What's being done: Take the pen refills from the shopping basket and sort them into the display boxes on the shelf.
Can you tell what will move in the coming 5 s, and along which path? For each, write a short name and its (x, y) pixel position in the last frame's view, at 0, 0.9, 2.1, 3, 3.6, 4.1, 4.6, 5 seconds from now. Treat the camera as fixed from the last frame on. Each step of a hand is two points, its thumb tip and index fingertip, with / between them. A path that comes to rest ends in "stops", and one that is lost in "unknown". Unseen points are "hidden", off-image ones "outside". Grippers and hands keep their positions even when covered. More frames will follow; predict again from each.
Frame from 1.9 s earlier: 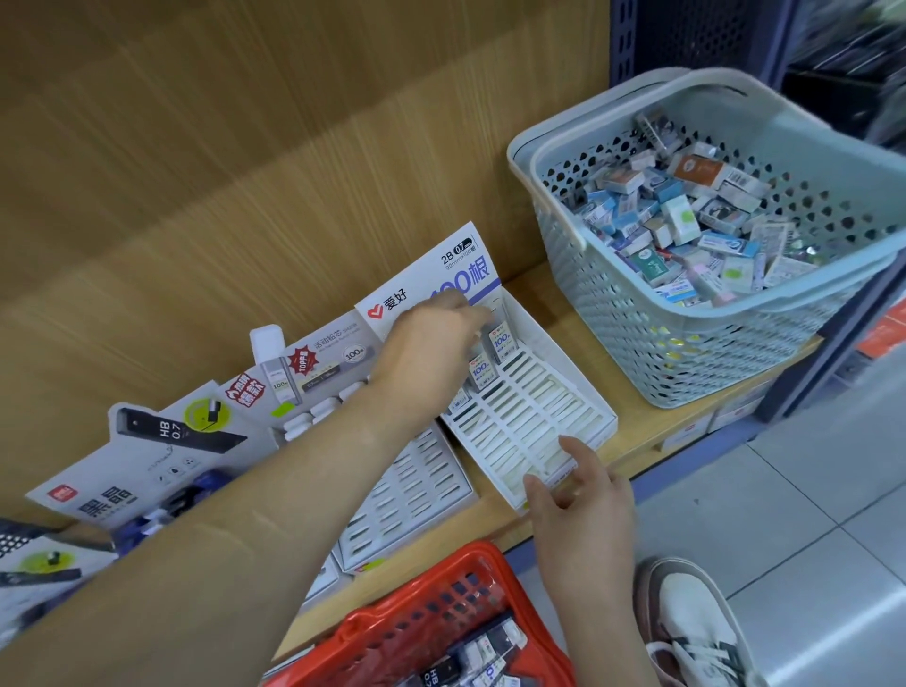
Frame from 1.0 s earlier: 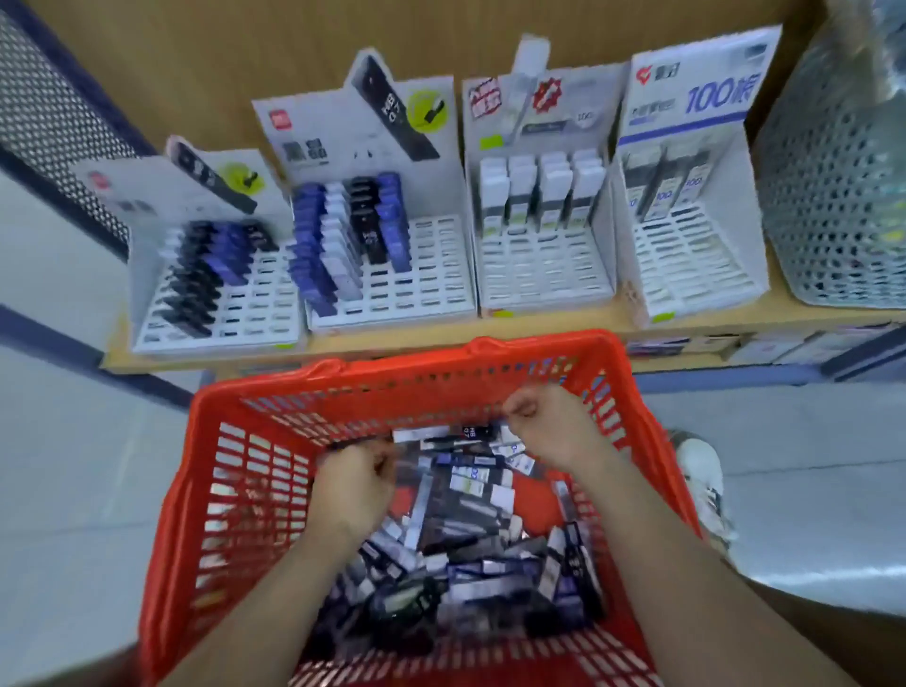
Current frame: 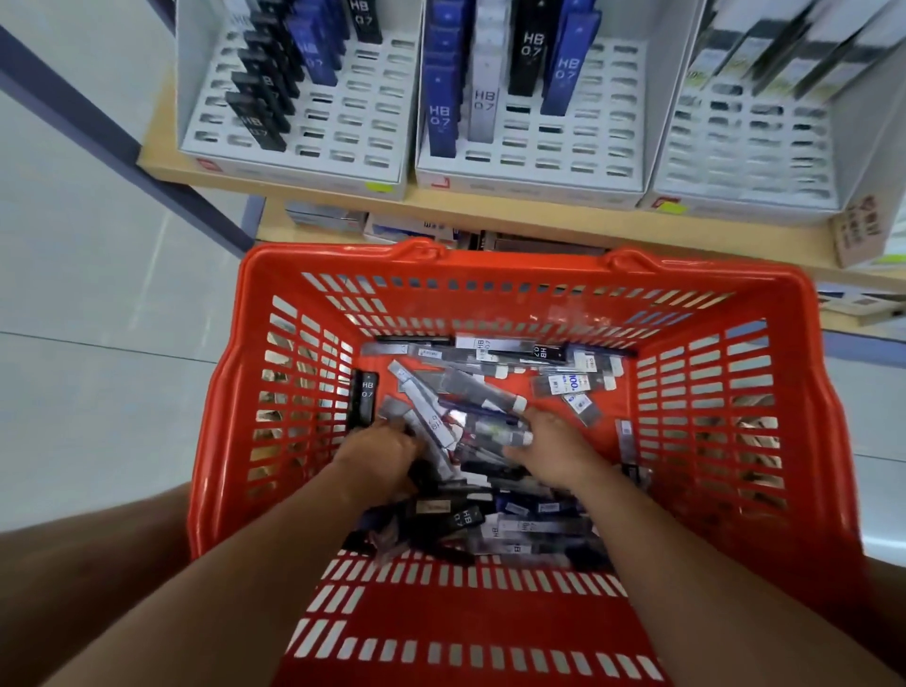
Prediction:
clear lead refill case with blue 100 label: hidden hidden (516, 339) (576, 402) (670, 235) (741, 243) (718, 208) outside
white-capped refill case with green label: hidden hidden (503, 380) (428, 434) (567, 341) (591, 350) (661, 330) (831, 268)
black HB 0.7 refill case: hidden (433, 394) (473, 272) (600, 349) (610, 319) (631, 326) (715, 317) outside
clear lead refill case with blue 100 label: hidden hidden hidden hidden hidden (643, 289) (720, 272) outside
clear lead refill case with blue 100 label: hidden (492, 419) (570, 381) (641, 297) (647, 309) (748, 218) (831, 218) outside
clear lead refill case with blue 100 label: hidden (554, 498) (647, 448) (705, 401) (667, 398) (693, 387) (786, 371) outside
left hand: (417, 485)/(426, 448) (424, 411)/(429, 428) (463, 279)/(486, 278) (565, 282)/(494, 337) (560, 128)/(501, 252) (641, 135)/(551, 237) (624, 81)/(548, 208) (807, 290)/outside
right hand: (502, 447)/(516, 416) (503, 465)/(506, 455) (583, 428)/(578, 420) (626, 400)/(593, 344) (583, 396)/(586, 359) (611, 343)/(601, 349) (693, 341)/(690, 341) (861, 194)/outside

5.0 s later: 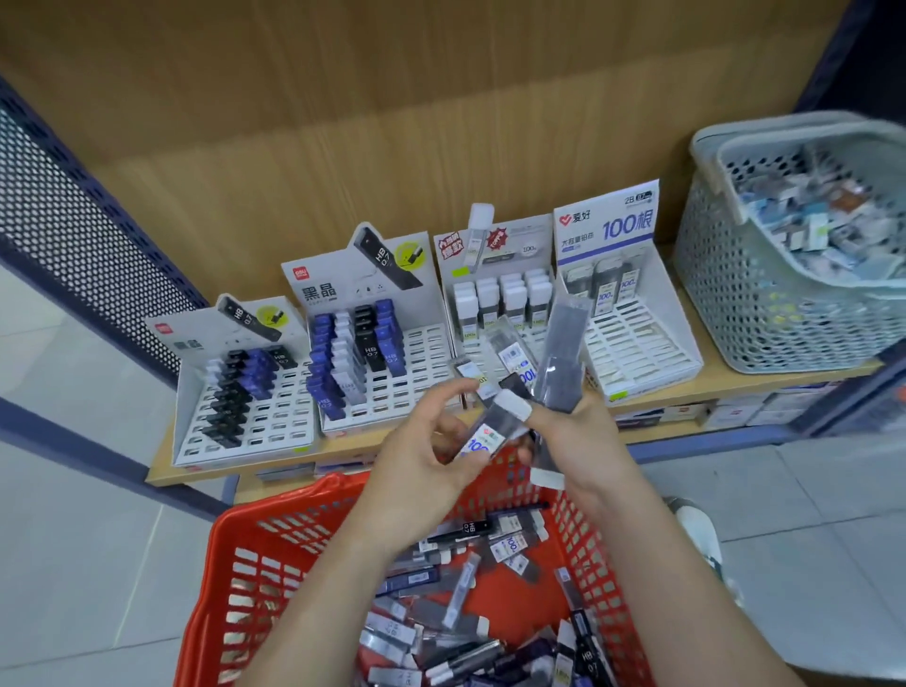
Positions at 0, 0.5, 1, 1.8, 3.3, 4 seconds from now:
clear lead refill case with blue 100 label: (493, 429) (570, 270) (641, 254) (637, 281) stops
white-capped refill case with green label: (538, 426) (625, 358) (621, 370) (614, 373) (515, 342) (489, 299)
black HB 0.7 refill case: (515, 387) (652, 357) (646, 373) (638, 374) (579, 359) (535, 372)
clear lead refill case with blue 100 label: (515, 358) (656, 326) (656, 347) (646, 351) (608, 317) (560, 335)
clear lead refill case with blue 100 label: (566, 337) (708, 328) (703, 355) (691, 354) (675, 325) (615, 334)
clear lead refill case with blue 100 label: (555, 422) (677, 380) (670, 395) (664, 395) (618, 378) (578, 382)
left hand: (491, 451)/(492, 390) (577, 235)/(583, 220) (647, 240)/(657, 218) (647, 251)/(642, 249) (514, 341)/(525, 329) (489, 288)/(488, 288)
right hand: (500, 399)/(511, 409) (640, 367)/(649, 377) (635, 382)/(641, 392) (626, 381)/(623, 389) (586, 339)/(584, 350) (545, 358)/(538, 369)

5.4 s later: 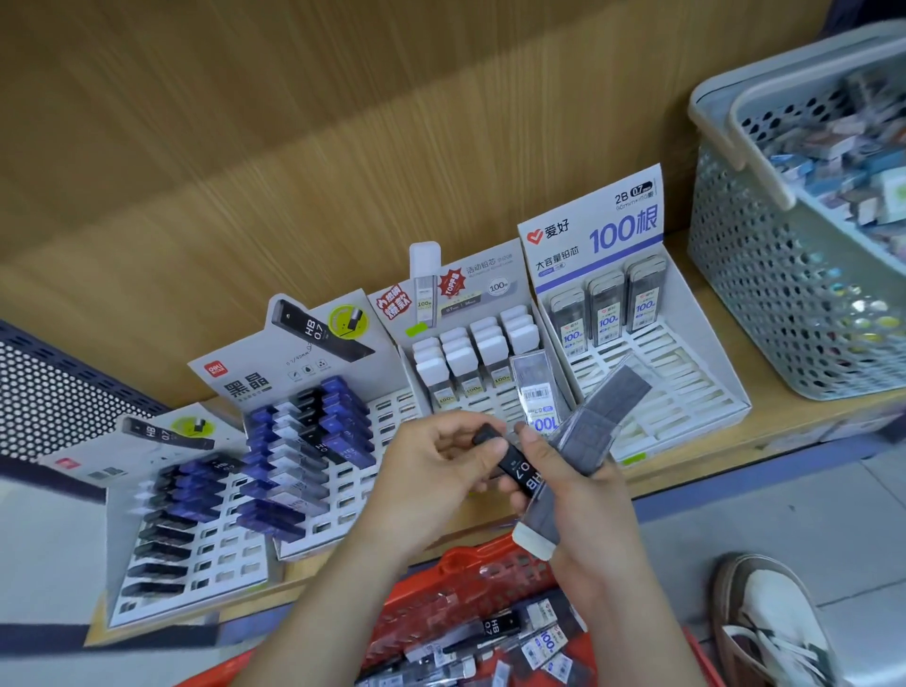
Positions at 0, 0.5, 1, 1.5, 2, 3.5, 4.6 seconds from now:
black HB 0.7 refill case: (510, 460) (475, 466) (278, 462) (168, 484) (205, 477) (162, 508) hidden
clear lead refill case with blue 100 label: (538, 397) (515, 392) (415, 442) (311, 494) (292, 519) (422, 546) (597, 323)
clear lead refill case with blue 100 label: (613, 402) (604, 380) (505, 402) (403, 424) (378, 441) (480, 396) (699, 379)
clear lead refill case with blue 100 label: (563, 482) (552, 474) (483, 502) (402, 528) (379, 541) (491, 501) (695, 476)
left hand: (501, 444)/(508, 431) (483, 482)/(471, 434) (273, 452)/(277, 433) (166, 480)/(171, 465) (195, 487)/(206, 470) (424, 469)/(425, 441) (596, 310)/(607, 284)
right hand: (518, 431)/(508, 439) (497, 435)/(492, 450) (430, 465)/(436, 497) (346, 510)/(347, 497) (327, 524)/(325, 519) (425, 463)/(424, 493) (664, 412)/(672, 428)

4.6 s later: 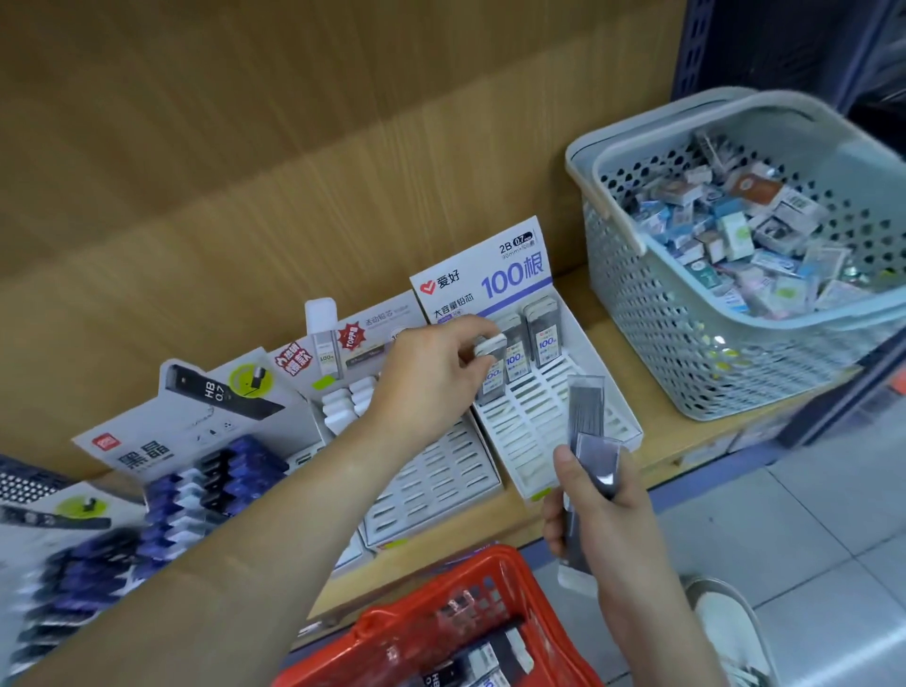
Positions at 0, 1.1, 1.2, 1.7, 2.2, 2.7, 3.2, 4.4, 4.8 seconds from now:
clear lead refill case with blue 100 label: (586, 414) (485, 400) (477, 406) (494, 393) (514, 353) (521, 359) (516, 355) (527, 363) hidden
clear lead refill case with blue 100 label: (587, 510) (597, 488) (578, 500) (598, 490) (605, 490) (587, 476) (573, 462) (533, 341) (537, 331)
left hand: (491, 353)/(499, 328) (479, 419)/(493, 429) (483, 419)/(485, 427) (466, 369)/(465, 347) (514, 336)/(514, 316) (506, 334)/(516, 324) (492, 330)/(508, 314) (518, 317)/(526, 310) (559, 315)/(552, 312)
right hand: (557, 448)/(566, 463) (574, 409)/(543, 423) (528, 438)/(524, 438) (561, 452)/(568, 436) (577, 467)/(592, 442) (578, 455)/(590, 428) (569, 458)/(585, 426) (583, 453)/(625, 414) (561, 468)/(626, 416)

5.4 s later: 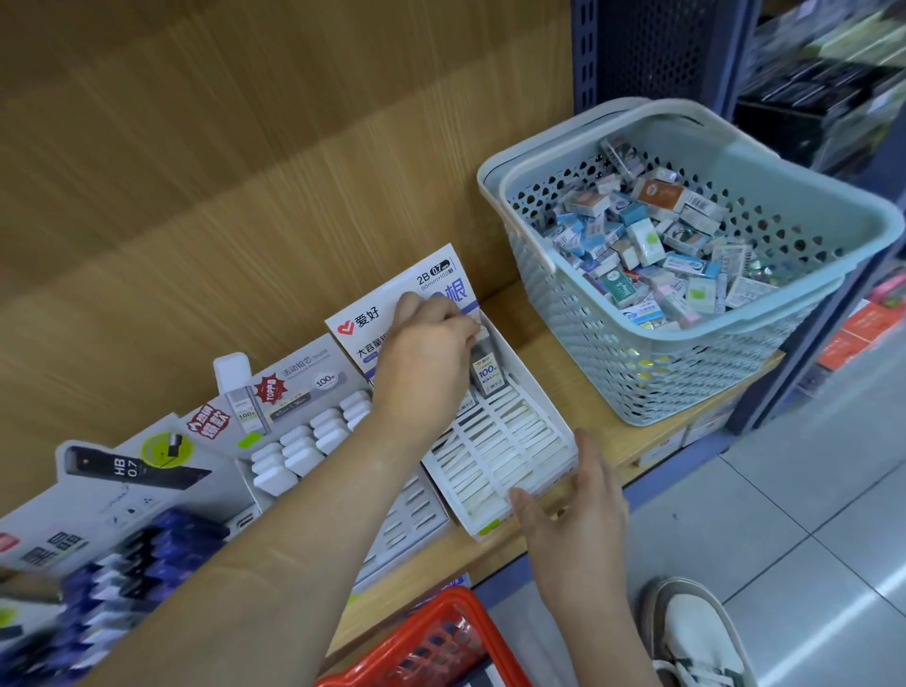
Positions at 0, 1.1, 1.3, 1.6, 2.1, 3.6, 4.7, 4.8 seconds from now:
clear lead refill case with blue 100 label: (466, 390) (434, 396) stops
left hand: (460, 340)/(467, 340) outside outside outside outside outside outside/(70, 682) outside/(85, 676)
right hand: (509, 495)/(566, 430) outside outside outside outside outside outside/(192, 665) outside/(188, 674)

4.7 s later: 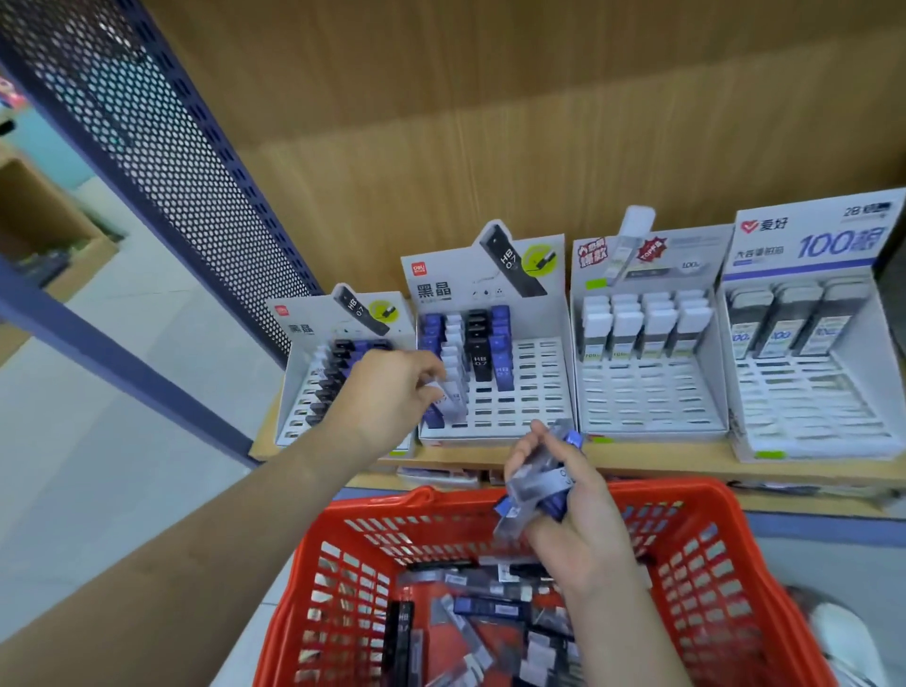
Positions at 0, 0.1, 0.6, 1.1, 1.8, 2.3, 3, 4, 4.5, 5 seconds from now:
slim blue refill case: (512, 503) (514, 506) (517, 496) (514, 478) (495, 431) (341, 347) (352, 380) (357, 386) (357, 385) (332, 396)
bunch of slim pale and blue refill cases: (539, 483) (541, 482) (545, 474) (553, 455) (564, 473) (473, 492) (469, 492) (467, 495) (461, 490) (458, 484)
left hand: (439, 384)/(444, 373) (444, 387)/(450, 376) (431, 407)/(446, 390) (520, 445)/(517, 463) (470, 415)/(483, 401) (336, 338)/(338, 331) (342, 371)/(349, 361) (345, 370)/(352, 370) (333, 380)/(347, 383) (452, 505)/(454, 461)
right hand: (540, 424)/(522, 408) (556, 441)/(526, 411) (573, 437)/(536, 400) (561, 395)/(551, 410) (532, 406)/(532, 408) (486, 411)/(452, 429) (492, 410)/(458, 428) (501, 412)/(459, 433) (497, 410)/(458, 430) (492, 387)/(465, 432)

